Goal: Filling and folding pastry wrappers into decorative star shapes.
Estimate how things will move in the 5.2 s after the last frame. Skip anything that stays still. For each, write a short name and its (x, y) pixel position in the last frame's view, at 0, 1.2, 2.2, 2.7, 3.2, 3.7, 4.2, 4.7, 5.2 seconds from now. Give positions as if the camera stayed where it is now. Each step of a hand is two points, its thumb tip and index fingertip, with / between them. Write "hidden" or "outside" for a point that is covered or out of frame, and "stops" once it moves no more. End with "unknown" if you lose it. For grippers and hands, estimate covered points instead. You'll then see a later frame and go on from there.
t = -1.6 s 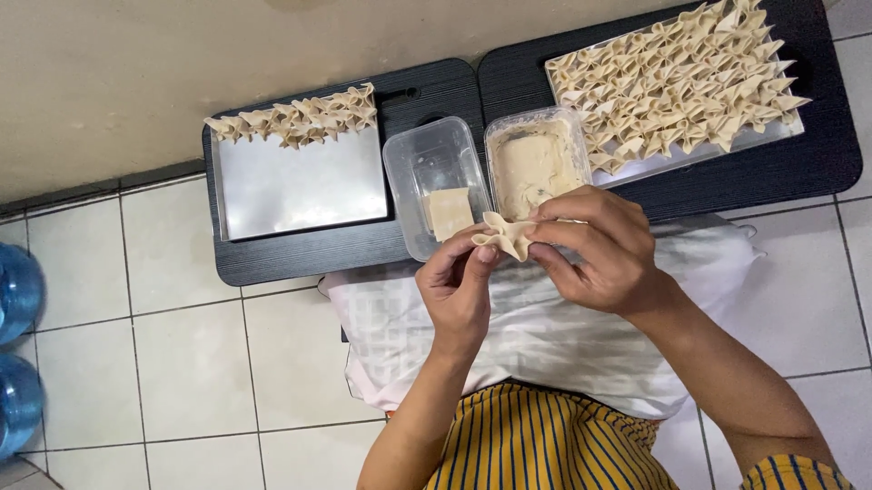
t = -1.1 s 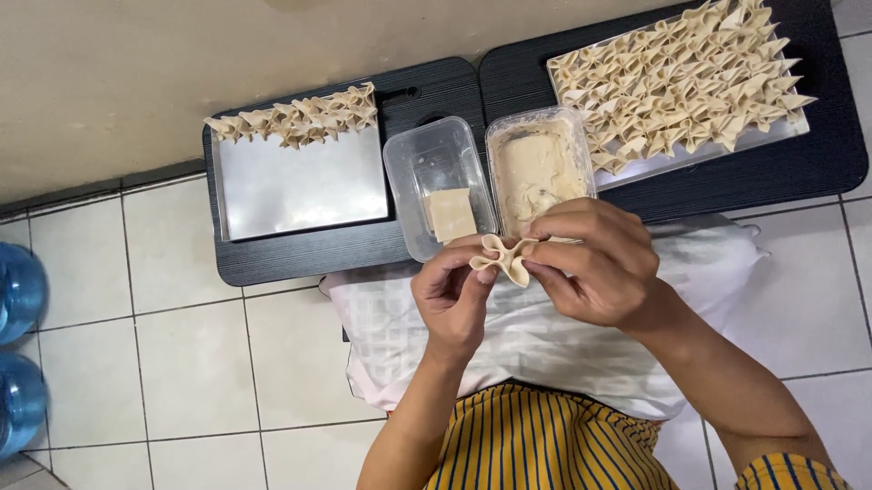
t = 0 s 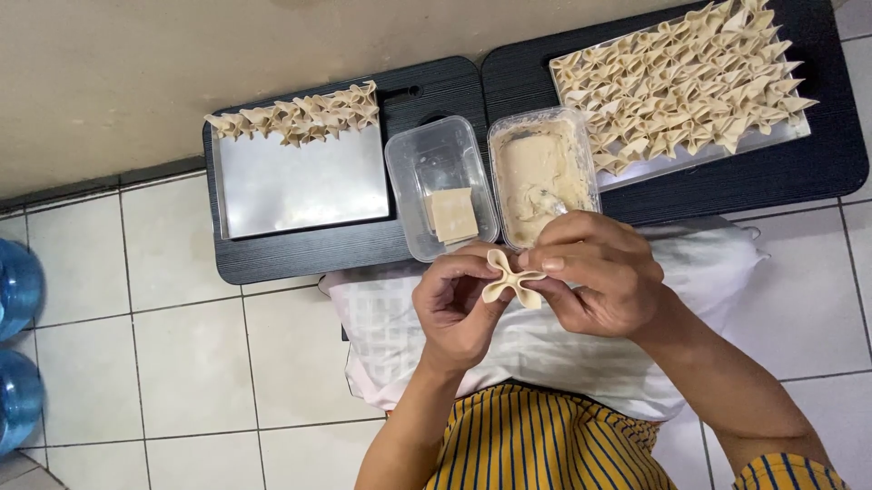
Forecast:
star-shaped folded pastry: (512, 279) (516, 287) (512, 286) (502, 284) (473, 269) (387, 218) (297, 133) (300, 129) (304, 133)
left hand: (512, 288)/(495, 277) (516, 289)/(505, 276) (511, 286)/(504, 278) (502, 286)/(497, 276) (466, 262)/(470, 254) (378, 224)/(382, 202) (310, 224)/(323, 214) (316, 220)/(329, 210) (332, 224)/(346, 213)
right hand: (523, 277)/(538, 271) (518, 279)/(525, 273) (513, 278)/(511, 282) (504, 276)/(505, 282) (489, 244)/(472, 213) (402, 209)/(397, 201) (301, 122)/(308, 123) (301, 112)/(307, 112) (314, 139)/(310, 123)

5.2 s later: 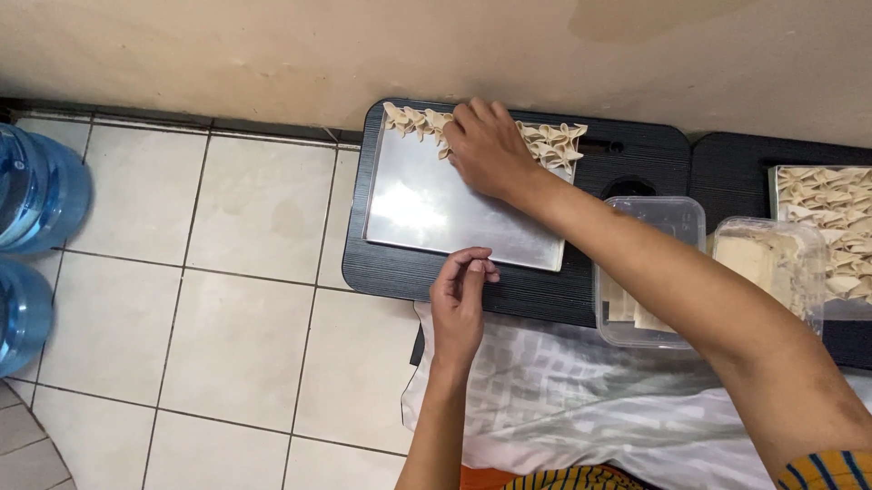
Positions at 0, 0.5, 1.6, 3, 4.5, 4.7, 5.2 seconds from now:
square pastry wrapper: (653, 318) (653, 318) (653, 318) (669, 309) (718, 321) (722, 316) (725, 319)
left hand: (475, 262)/(490, 253) (482, 265)/(497, 259) (540, 284)/(555, 279) (636, 329)/(655, 306) (676, 305)/(687, 296) (684, 303)/(690, 293) (685, 309)/(687, 300)
right hand: (452, 155)/(454, 138) (459, 171)/(460, 106) (596, 283)/(599, 245) (662, 332)/(656, 306) (769, 378)/(792, 342) (801, 381)/(785, 370) (827, 384)/(799, 366)

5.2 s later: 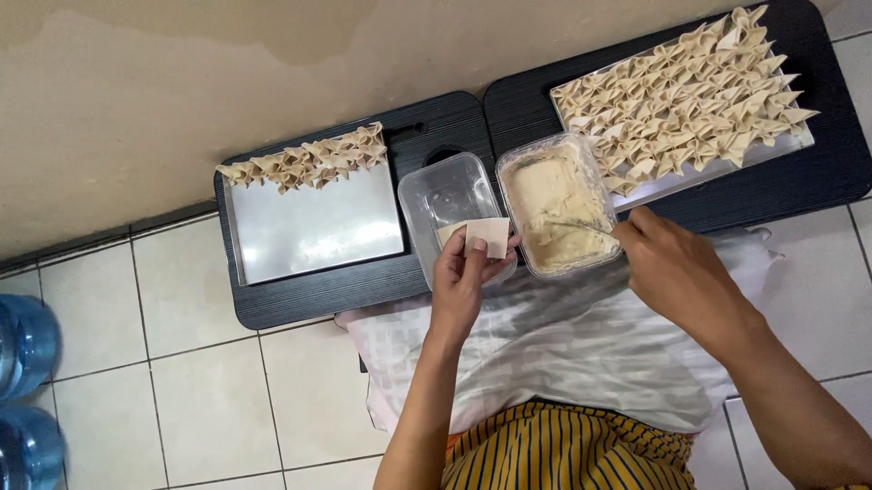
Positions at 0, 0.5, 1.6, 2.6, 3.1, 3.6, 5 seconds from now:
square pastry wrapper: (488, 237) (495, 242) (496, 241) (512, 230) (534, 230) stops
metal fork: (587, 229) (585, 229) (618, 209) (649, 201) (605, 237) (610, 236) (612, 230)
left hand: (480, 238)/(494, 229) (491, 242)/(505, 231) (482, 236)/(503, 233) (496, 231)/(512, 212) (515, 231)/(539, 218) (504, 237)/(525, 217) (515, 242)/(541, 236)
right hand: (653, 256)/(630, 249) (607, 238)/(618, 232) (655, 217)/(661, 221) (709, 213)/(692, 203) (664, 254)/(639, 239) (694, 239)/(647, 239) (710, 234)/(661, 236)

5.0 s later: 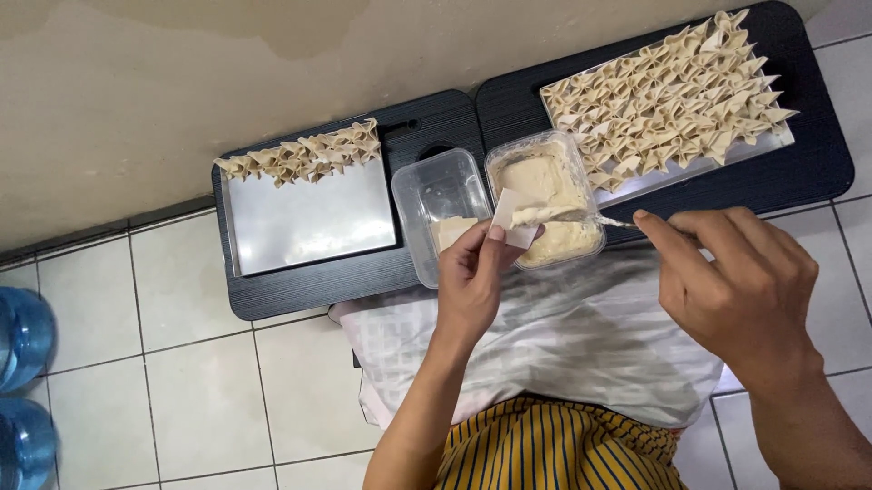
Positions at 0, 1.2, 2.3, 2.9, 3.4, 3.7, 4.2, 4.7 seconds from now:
metal fork: (595, 219) (575, 226) (591, 221) (596, 218) (580, 228) (592, 229) (611, 206) (604, 203)
left hand: (502, 229)/(528, 224) (493, 225)/(498, 262) (483, 230)/(490, 266) (488, 234)/(506, 230) (492, 222)/(479, 268) (494, 226)/(525, 237) (491, 232)/(521, 234) (484, 228)/(477, 270)
right hand: (687, 222)/(641, 224) (688, 238)/(616, 226) (686, 220)/(638, 225) (683, 215)/(641, 216) (669, 213)/(634, 227) (699, 241)/(624, 218) (712, 227)/(642, 204) (705, 224)/(644, 205)

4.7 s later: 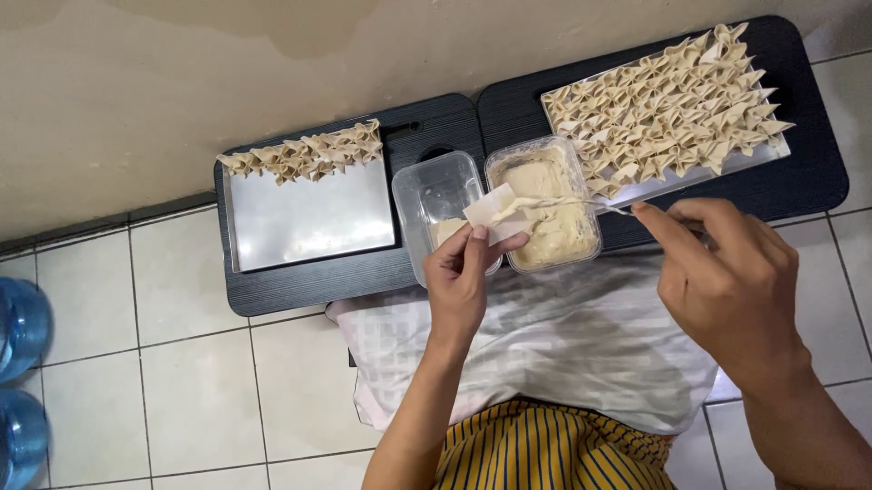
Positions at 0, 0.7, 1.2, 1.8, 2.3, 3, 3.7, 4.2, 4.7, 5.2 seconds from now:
metal fork: (601, 206) (579, 215) (597, 196) (589, 200) (575, 202) (561, 213) (589, 210) (598, 194) (588, 217) (598, 200)
left hand: (482, 227)/(474, 270) (489, 230)/(481, 273) (485, 228)/(478, 273) (481, 225)/(474, 265) (485, 224)/(480, 263) (473, 227)/(468, 268) (463, 229)/(488, 227) (470, 233)/(486, 212) (471, 232)/(485, 207) (479, 237)/(502, 224)
right hand: (700, 228)/(639, 209) (666, 230)/(612, 214) (690, 217)/(636, 199) (669, 215)/(621, 201) (643, 215)/(606, 201) (619, 224)/(589, 210) (666, 209)/(621, 203) (678, 192)/(632, 189) (659, 214)/(624, 213) (685, 203)/(635, 199)

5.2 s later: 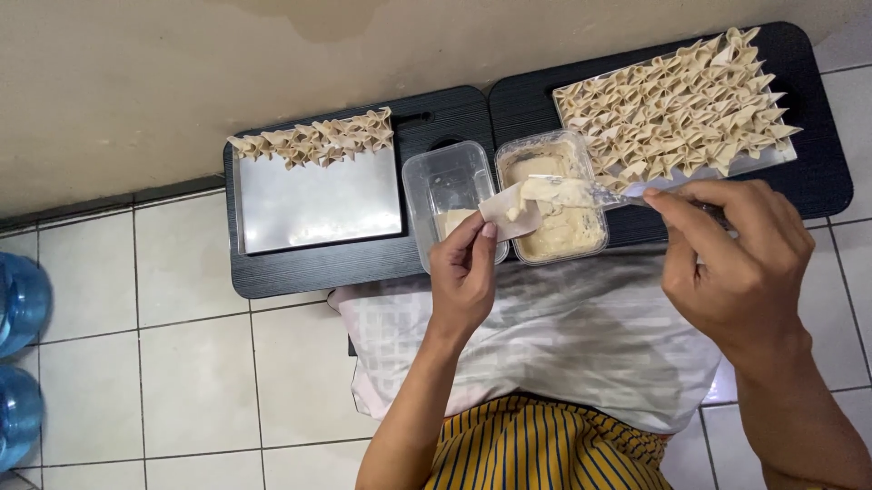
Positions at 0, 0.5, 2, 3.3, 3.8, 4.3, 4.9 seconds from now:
square pastry wrapper: (511, 212) (514, 215) (511, 219) (497, 218) (502, 218) (498, 215) (493, 207)
metal fork: (609, 193) (601, 194) (585, 201) (601, 216) (608, 202) (611, 186) (554, 222)
left hand: (490, 224)/(513, 214) (495, 225)/(514, 211) (491, 227)/(514, 220) (472, 237)/(493, 220) (478, 227)/(504, 231) (475, 222)/(498, 237) (472, 221)/(491, 223)
right hand: (695, 198)/(647, 192) (665, 188)/(638, 186) (630, 197)/(618, 192) (662, 205)/(648, 209) (669, 190)/(654, 198) (669, 185)/(653, 184) (601, 219)/(588, 216)

